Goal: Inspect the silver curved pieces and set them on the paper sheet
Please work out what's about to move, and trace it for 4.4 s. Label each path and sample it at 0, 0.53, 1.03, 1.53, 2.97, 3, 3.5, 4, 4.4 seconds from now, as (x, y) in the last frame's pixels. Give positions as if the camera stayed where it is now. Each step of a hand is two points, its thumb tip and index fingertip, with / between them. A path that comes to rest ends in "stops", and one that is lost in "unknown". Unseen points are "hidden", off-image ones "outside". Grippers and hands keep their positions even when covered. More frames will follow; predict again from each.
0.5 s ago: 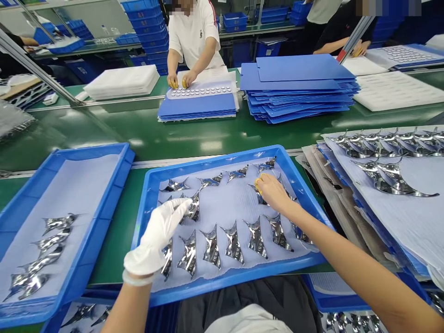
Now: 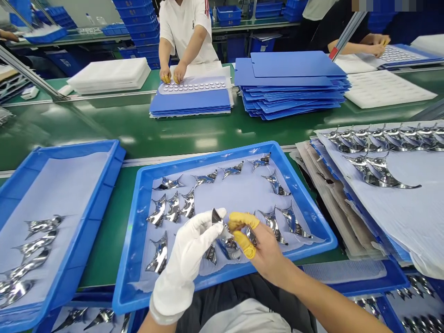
silver curved piece: (223, 228) (222, 246) (225, 239) (227, 244) (222, 248) (223, 248) (227, 248) (237, 238) (226, 241)
left hand: (222, 224)/(222, 212) (197, 220)/(201, 212) (225, 240)/(211, 204) (215, 217)/(215, 208) (213, 223)/(217, 211) (213, 223)/(217, 211) (212, 218)/(217, 209) (215, 237)/(210, 218) (209, 224)/(215, 215)
right hand: (236, 234)/(228, 225) (231, 247)/(235, 254) (230, 245)/(233, 252) (228, 239)/(232, 247) (223, 251)/(230, 255) (222, 252)/(230, 256) (230, 245)/(233, 253) (234, 248)/(235, 252) (232, 238)/(232, 250)

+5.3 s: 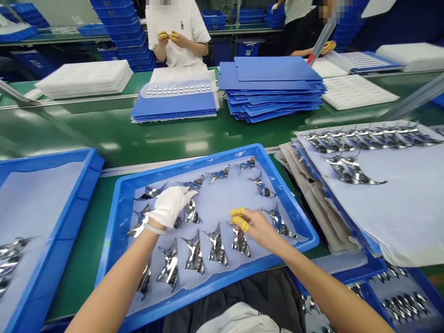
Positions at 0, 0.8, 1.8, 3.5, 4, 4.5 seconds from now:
silver curved piece: (262, 186) (214, 220) (204, 250) (199, 263) (195, 268) (199, 258)
left hand: (197, 188)/(191, 194) (209, 230)/(211, 212) (212, 253)/(198, 212) (194, 229)/(200, 219) (204, 250)/(204, 227) (189, 231)/(192, 220)
right hand: (235, 216)/(231, 215) (222, 226)/(212, 225) (213, 248)/(218, 258) (206, 255)/(211, 264) (196, 268)/(206, 271) (206, 257)/(213, 266)

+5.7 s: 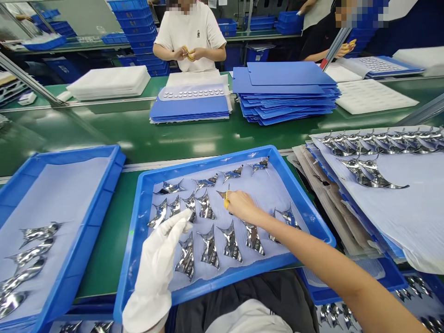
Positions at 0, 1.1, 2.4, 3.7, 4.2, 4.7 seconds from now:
silver curved piece: (233, 173) (211, 220) (214, 249) (404, 179) (384, 176) (393, 175)
left hand: (183, 223)/(187, 213) (210, 229)/(206, 208) (201, 225)/(208, 223) unknown
right hand: (226, 201)/(228, 202) (216, 219)/(225, 224) (227, 258)/(220, 263) (431, 189)/(419, 190) (394, 171)/(402, 171) (264, 169)/(265, 170)

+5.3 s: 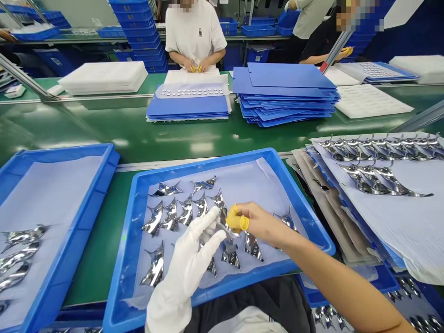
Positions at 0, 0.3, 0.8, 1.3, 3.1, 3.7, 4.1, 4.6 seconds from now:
silver curved piece: (221, 227) (215, 240) (217, 256) (220, 258) (214, 266) (219, 266) (225, 252) (214, 248)
left hand: (221, 232)/(218, 212) (213, 236)/(212, 216) (191, 239)/(192, 225) (210, 235)/(206, 211) (209, 245)/(212, 225) (211, 236)/(212, 219) (213, 251)/(206, 233) (202, 243)/(201, 224)
right hand: (226, 224)/(233, 230) (223, 248)/(222, 256) (223, 256)/(233, 265) (226, 253)/(231, 261) (218, 267)/(227, 272) (227, 261)/(231, 270) (231, 254)/(236, 265) (227, 256)/(222, 264)

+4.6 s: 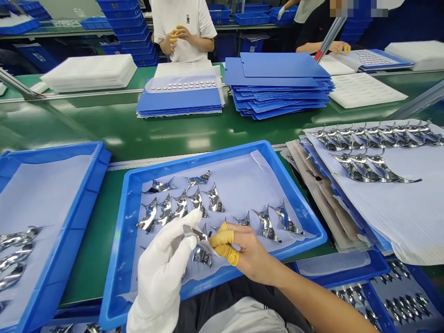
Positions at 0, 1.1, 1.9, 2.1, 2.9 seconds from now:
silver curved piece: (201, 240) (226, 188) (230, 186) stops
silver curved piece: (198, 179) (198, 179) (178, 222) (180, 234) (195, 248)
left hand: (192, 236)/(190, 217) (191, 235)/(197, 224) (163, 227)/(161, 207) (173, 229)/(174, 212) (201, 244)/(190, 206)
right hand: (215, 247)/(212, 255) (212, 182)/(216, 179) (179, 220)/(183, 225) (181, 236)/(186, 246) (199, 247)/(207, 254)

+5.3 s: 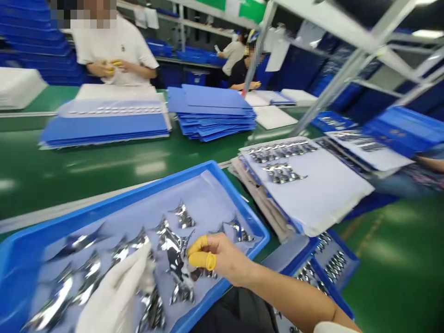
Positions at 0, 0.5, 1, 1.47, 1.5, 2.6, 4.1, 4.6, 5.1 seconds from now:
silver curved piece: (180, 262) (309, 166) (295, 168) (256, 189) stops
silver curved piece: (78, 243) (78, 243) (78, 243) (78, 243) (78, 243) (142, 292) (142, 303) (159, 301) (159, 301)
right hand: (185, 265)/(193, 262) (305, 166)/(308, 165) (292, 164)/(298, 165) (132, 219)/(133, 222) (120, 225)/(121, 229) outside outside (141, 310)/(148, 320) (140, 301)/(151, 307)

